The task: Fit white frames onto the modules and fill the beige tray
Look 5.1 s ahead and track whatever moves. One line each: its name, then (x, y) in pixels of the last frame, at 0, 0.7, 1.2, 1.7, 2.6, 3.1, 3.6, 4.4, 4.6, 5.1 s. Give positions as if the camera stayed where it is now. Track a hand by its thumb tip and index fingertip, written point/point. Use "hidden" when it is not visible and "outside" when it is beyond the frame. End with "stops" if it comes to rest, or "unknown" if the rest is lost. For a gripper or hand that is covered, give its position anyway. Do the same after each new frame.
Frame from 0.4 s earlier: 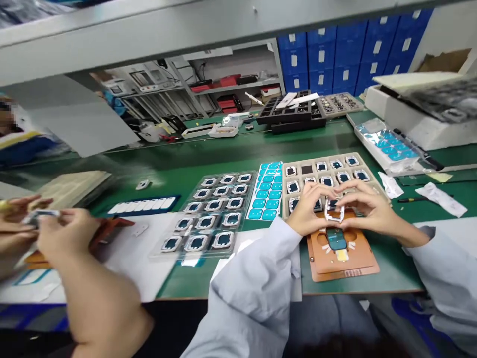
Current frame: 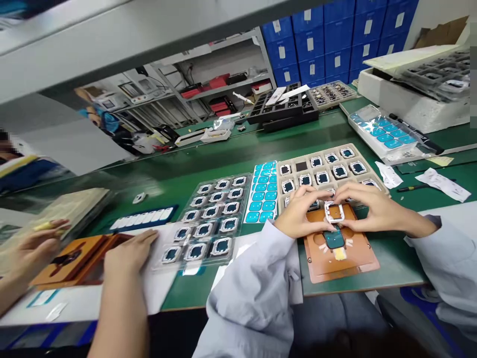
white plastic frame: (334, 212) (337, 221) (329, 231) (330, 231) (336, 229) (312, 199) (308, 182) (305, 166) stops
teal module plate: (334, 239) (334, 239) (334, 239) (334, 239) (336, 230) (312, 199) (308, 182) (305, 166) stops
left hand: (335, 232)/(333, 196) (326, 227)/(321, 204) (339, 257)/(330, 221) (337, 255)/(331, 221) (346, 264)/(345, 209) (314, 210)/(312, 189) (311, 173)/(305, 163) (271, 216)/(264, 203) stops
right hand: (342, 218)/(335, 207) (344, 232)/(336, 220) (340, 248)/(331, 230) (339, 249)/(332, 232) (339, 246)/(340, 219) (346, 202)/(340, 194) (351, 191)/(348, 194) (353, 194)/(350, 198) (349, 198)/(347, 200) (348, 200)/(345, 202)

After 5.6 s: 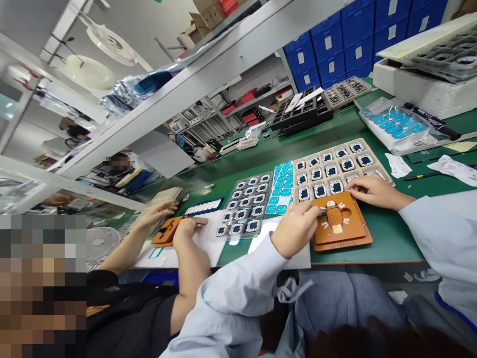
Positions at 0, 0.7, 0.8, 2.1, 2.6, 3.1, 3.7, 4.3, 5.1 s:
white plastic frame: (300, 165) (300, 165) (300, 165) (303, 163) (321, 182) (346, 209) (333, 213) (333, 213) (340, 203)
teal module plate: (323, 212) (337, 214) (337, 213) (335, 215) (335, 215) (335, 215) (335, 215) (335, 215) (340, 203)
left hand: (312, 214)/(320, 215) (318, 216)/(334, 218) (315, 215)/(338, 217) (314, 173)/(309, 166) (350, 212)/(350, 196) (344, 223)/(341, 202) (339, 230)/(328, 204) (337, 230)/(328, 204) (340, 227)/(335, 188)
right hand: (352, 191)/(349, 194) (350, 190)/(348, 193) (350, 190)/(348, 193) (351, 183)/(348, 183) unknown

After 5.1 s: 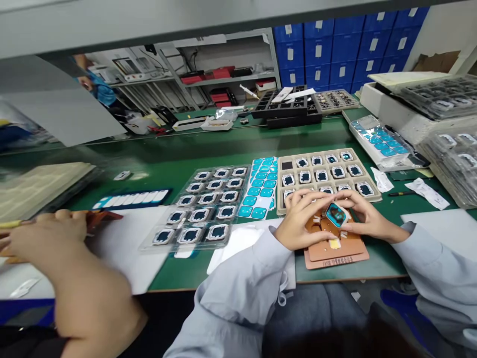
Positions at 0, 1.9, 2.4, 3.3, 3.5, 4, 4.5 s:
beige compartment tray: (323, 178) (328, 170) (325, 164) (294, 224) (285, 255) (264, 309) outside
white plastic frame: (303, 162) (304, 159) (293, 141) (251, 193) (240, 212) (204, 261) (196, 300)
white plastic frame: (338, 214) (287, 159) (270, 147) (223, 204) (205, 225) (155, 287) (149, 320)
teal module plate: (303, 162) (304, 159) (293, 141) (251, 193) (240, 212) (204, 261) (196, 300)
teal module plate: (337, 214) (287, 158) (270, 147) (224, 203) (208, 223) (160, 282) (157, 313)
white-framed teal module: (347, 155) (353, 154) (376, 135) (352, 194) (352, 228) (326, 264) hidden
right hand: (339, 226)/(333, 199) (378, 172)/(378, 172) (399, 165)/(402, 163) (395, 174)/(388, 170) (372, 212)/(368, 204) (325, 267)/(318, 264) unknown

